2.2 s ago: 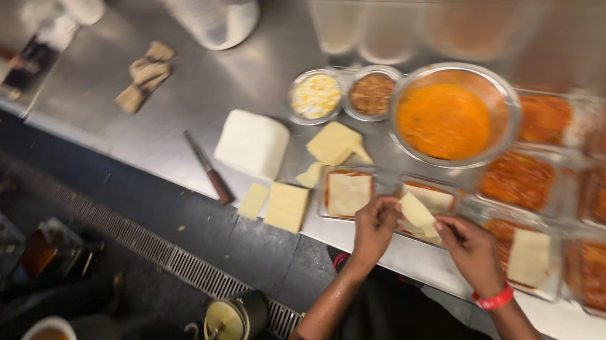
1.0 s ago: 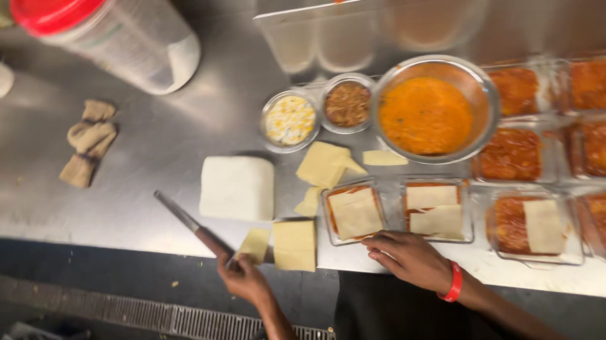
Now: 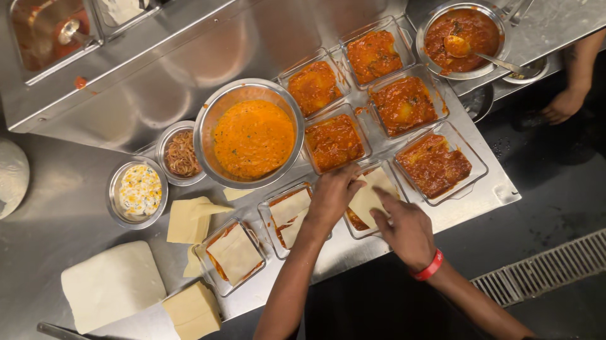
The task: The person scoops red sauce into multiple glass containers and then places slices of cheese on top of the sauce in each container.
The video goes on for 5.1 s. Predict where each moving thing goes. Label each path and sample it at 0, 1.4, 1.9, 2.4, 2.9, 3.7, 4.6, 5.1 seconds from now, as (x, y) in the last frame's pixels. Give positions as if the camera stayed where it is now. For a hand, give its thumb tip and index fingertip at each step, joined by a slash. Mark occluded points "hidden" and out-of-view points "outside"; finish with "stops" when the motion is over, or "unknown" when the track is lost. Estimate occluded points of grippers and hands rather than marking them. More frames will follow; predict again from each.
pale yellow half slice: (365, 204) (356, 194) stops
stack of pale yellow slices: (192, 311) (192, 311) (193, 306) (199, 305) (199, 308) (183, 308) (197, 304) (205, 296)
left hand: (365, 184)/(359, 172) (278, 245)/(272, 241) (213, 311)/(185, 317) (206, 310)/(185, 310) (202, 311)/(190, 312) (200, 339)/(195, 332) (180, 299)/(173, 293) (187, 300)/(183, 287)
right hand: (376, 214)/(378, 192) (362, 202)/(355, 184) (210, 291)/(200, 286) (193, 285)/(182, 283) (186, 289)/(182, 289) (229, 319)/(228, 313) (206, 290)/(196, 280) (219, 271)/(211, 271)

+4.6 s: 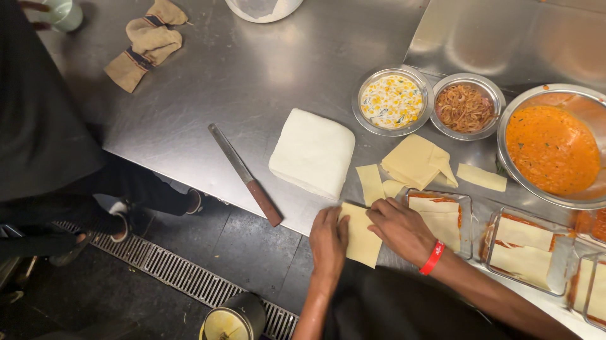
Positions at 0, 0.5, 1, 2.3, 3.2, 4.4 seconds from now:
left hand: (345, 216)/(339, 205) (342, 220)/(347, 208) (354, 218)/(348, 207) (370, 228)/(364, 212) (368, 222)/(363, 209) (373, 228)/(376, 220)
right hand: (371, 230)/(369, 214) (381, 223)/(374, 216) (390, 229)/(387, 225) (382, 233)/(378, 215) (389, 226)/(381, 216) (384, 209)/(384, 204)

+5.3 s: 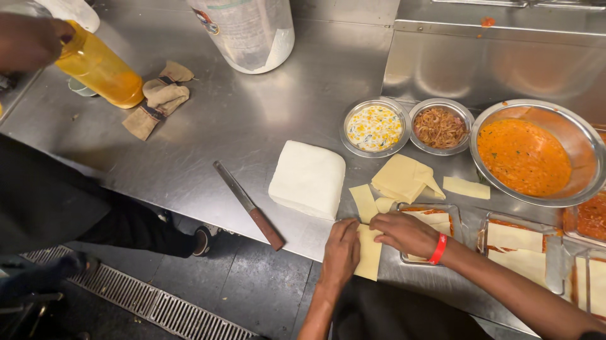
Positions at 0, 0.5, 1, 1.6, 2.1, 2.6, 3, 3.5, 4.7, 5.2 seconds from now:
stack of pale yellow slices: (366, 251) (366, 255) (361, 252) (370, 255) (351, 243) (347, 245) (347, 247) (356, 246) hidden hidden
small pale yellow scrap: hidden hidden (341, 220) (358, 182) stops
left hand: (355, 235)/(356, 222) (367, 241)/(354, 221) (338, 224)/(338, 216) (362, 229)/(362, 225) (374, 251)/(359, 246) (372, 245)/(365, 246) (371, 247)/(373, 246) (370, 243)/(367, 244) unknown
right hand: (377, 244)/(372, 231) (376, 233)/(368, 226) (379, 210)/(373, 205) (387, 234)/(383, 229) (380, 245)/(378, 237) (380, 244)/(381, 243) (379, 239)/(380, 236) (380, 238)/(386, 239) unknown

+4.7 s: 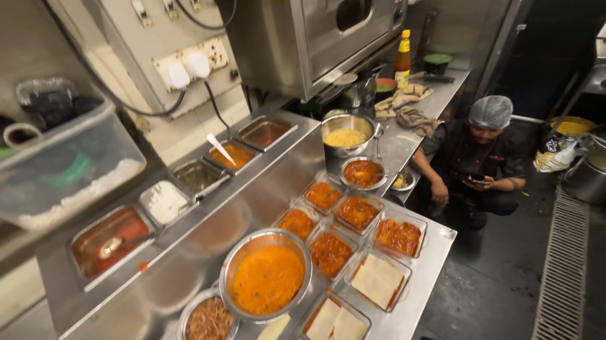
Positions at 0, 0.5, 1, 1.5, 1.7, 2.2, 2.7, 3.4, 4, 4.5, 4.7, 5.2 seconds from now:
square pale yellow slice: hidden hidden hidden outside outside outside (383, 293) (398, 237) stops

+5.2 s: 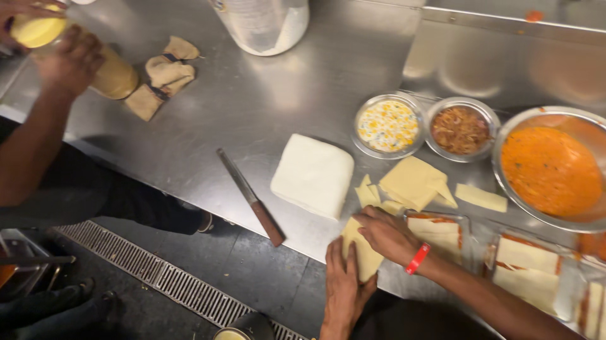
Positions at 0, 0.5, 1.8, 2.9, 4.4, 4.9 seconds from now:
stack of pale yellow slices: (362, 246) (361, 251) (363, 252) (355, 258) (361, 247) (361, 247)
square pale yellow slice: hidden hidden hidden hidden (382, 270) (436, 301)
left hand: (374, 278)/(351, 243) (349, 248)/(340, 235) (354, 251)/(348, 252) (342, 242)/(335, 238) (369, 293)/(373, 279) (417, 283)/(421, 278)
right hand: (362, 230)/(355, 216) (359, 224)/(354, 219) (360, 223)/(356, 221) (348, 227)/(343, 213) (395, 283)/(389, 279) (446, 289)/(437, 287)

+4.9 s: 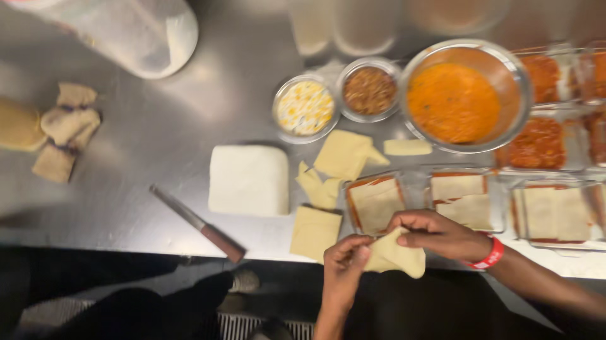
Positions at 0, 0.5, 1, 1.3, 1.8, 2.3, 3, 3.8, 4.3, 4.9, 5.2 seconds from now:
square pale yellow slice: (395, 254) (490, 230) (556, 189) (596, 152) (592, 156) (598, 147) (599, 138) hidden hidden hidden hidden
torn pale yellow piece: hidden hidden hidden hidden hidden hidden hidden hidden (334, 181) (323, 175) (323, 175)
left hand: (371, 245)/(374, 239) (481, 229)/(469, 209) (557, 168)/(550, 166) (596, 140)/(589, 123) (584, 145)/(574, 135) (601, 159)/(582, 149) (389, 237)/(387, 238) (320, 248)/(290, 233) (314, 245)/(295, 231) (308, 240)/(294, 232) (300, 236)/(298, 234)
right hand: (396, 241)/(390, 242) (506, 225)/(494, 210) (594, 178)/(576, 166) outside outside outside (577, 140)/(575, 123) (315, 239)/(308, 224) (336, 190)/(329, 176) (316, 205)/(303, 205) (312, 207)/(308, 202)

